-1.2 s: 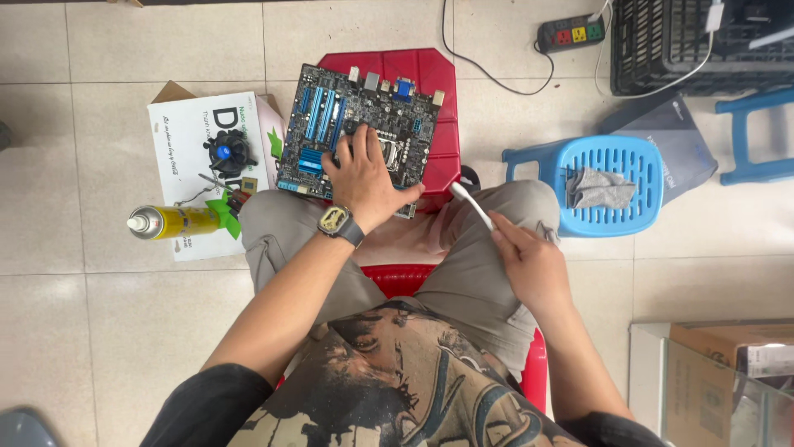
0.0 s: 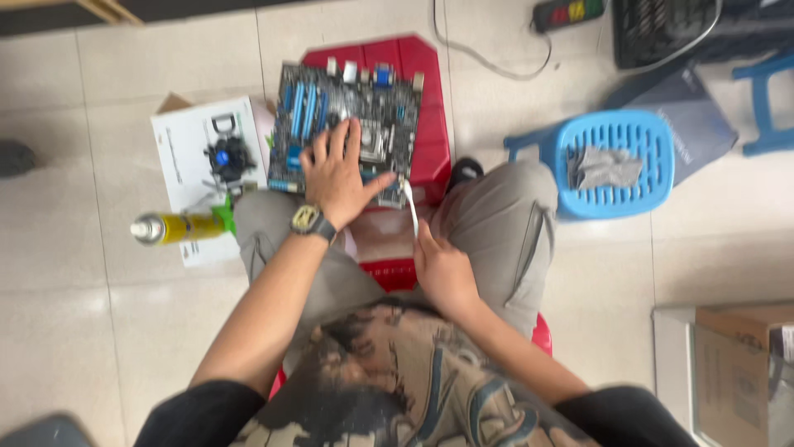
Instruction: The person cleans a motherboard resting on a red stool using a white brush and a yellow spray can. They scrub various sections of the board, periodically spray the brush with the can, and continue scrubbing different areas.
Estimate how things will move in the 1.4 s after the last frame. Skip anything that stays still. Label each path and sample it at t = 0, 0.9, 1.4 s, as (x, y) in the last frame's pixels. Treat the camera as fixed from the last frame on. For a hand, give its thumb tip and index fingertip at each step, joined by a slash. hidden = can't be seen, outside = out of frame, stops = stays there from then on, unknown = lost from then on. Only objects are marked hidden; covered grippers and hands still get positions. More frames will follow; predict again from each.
white toothbrush: (414, 220) (410, 225) (454, 230)
left hand: (393, 176)/(356, 122) (408, 186)/(358, 128) (429, 157)/(356, 115)
right hand: (417, 246)/(421, 224) (405, 243)/(411, 225) (452, 246)/(455, 225)

